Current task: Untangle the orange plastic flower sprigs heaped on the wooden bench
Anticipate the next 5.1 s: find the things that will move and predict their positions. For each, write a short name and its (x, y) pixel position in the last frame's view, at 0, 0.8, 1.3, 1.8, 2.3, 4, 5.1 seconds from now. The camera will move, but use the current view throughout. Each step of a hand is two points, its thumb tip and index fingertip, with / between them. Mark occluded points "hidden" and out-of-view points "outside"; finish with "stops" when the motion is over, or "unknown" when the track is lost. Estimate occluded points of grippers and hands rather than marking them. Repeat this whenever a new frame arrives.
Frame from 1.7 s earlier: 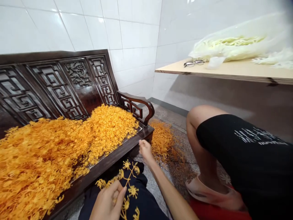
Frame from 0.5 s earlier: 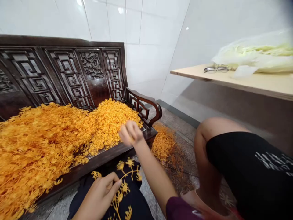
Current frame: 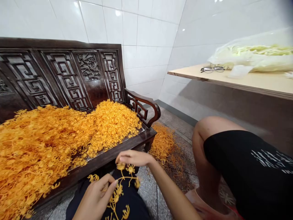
orange plastic flower sprig: (119, 190) (123, 188) (122, 192) (121, 202) (121, 196) (123, 204) (121, 208)
left hand: (117, 181)/(113, 193) (118, 183)/(116, 195) (120, 180)/(116, 190) (117, 186)/(112, 203) (116, 187)/(112, 201) (119, 200)/(115, 214) (122, 194)/(116, 208)
right hand: (119, 159)/(118, 163) (128, 151)/(134, 159) (129, 145)/(135, 152) (139, 132)/(146, 139) (137, 147)/(140, 151) (134, 165)/(136, 166) unknown

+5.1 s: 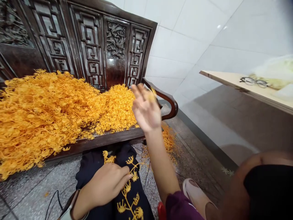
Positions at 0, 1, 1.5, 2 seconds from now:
orange plastic flower sprig: (129, 185) (137, 161) (128, 146) (108, 147)
left hand: (131, 174)/(123, 183) (135, 137)/(129, 144) (129, 137)/(123, 142) (109, 139)/(101, 145)

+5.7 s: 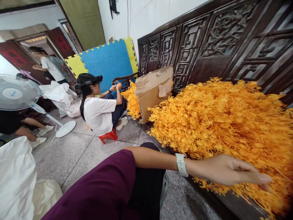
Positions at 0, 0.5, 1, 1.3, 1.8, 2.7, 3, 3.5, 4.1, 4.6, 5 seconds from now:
orange plastic flower sprig: hidden (257, 199) (281, 219) (268, 214) outside outside outside outside outside outside (249, 197)

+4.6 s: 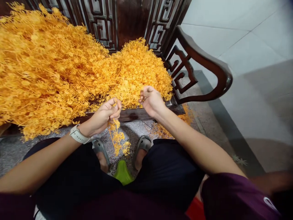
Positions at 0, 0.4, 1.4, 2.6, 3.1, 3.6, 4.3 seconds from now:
orange plastic flower sprig: (117, 134) (103, 117) (117, 120) (133, 140) (117, 116) (120, 120) (139, 146)
left hand: (122, 108)/(119, 110) (100, 93)/(100, 96) (122, 106)/(120, 110) (136, 139)/(131, 143) (119, 101)/(116, 105) (131, 113)/(123, 119) (136, 133)/(128, 137)
right hand: (145, 90)/(149, 89) (158, 148)/(154, 149) (130, 103)/(137, 109) (132, 97)/(133, 101) (131, 101)/(129, 105) (135, 97)/(139, 98) (151, 86)/(151, 89)

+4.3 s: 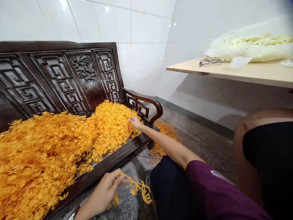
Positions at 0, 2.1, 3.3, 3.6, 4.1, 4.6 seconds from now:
orange plastic flower sprig: (129, 185) (84, 171) (108, 173) (104, 165) (96, 169) (88, 173)
left hand: (121, 172)/(118, 181) (85, 149)/(86, 155) (104, 161)/(105, 168) (99, 158)/(100, 164) unknown

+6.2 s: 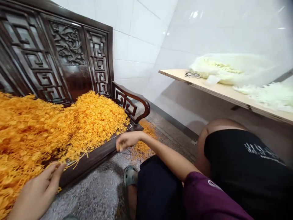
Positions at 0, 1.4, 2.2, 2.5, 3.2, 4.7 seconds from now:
orange plastic flower sprig: (69, 166) (87, 163) (73, 190) (67, 205) (78, 188) (52, 201)
left hand: (63, 170)/(65, 167) (86, 155)/(86, 161) (88, 168)/(89, 155) (79, 162)/(83, 160) (82, 163)/(81, 157) (64, 177)/(63, 170)
right hand: (119, 151)/(119, 146) (106, 145)/(109, 148) (109, 124)/(111, 126) (106, 129)/(105, 132) (91, 155)/(95, 156) (113, 151)/(115, 150)

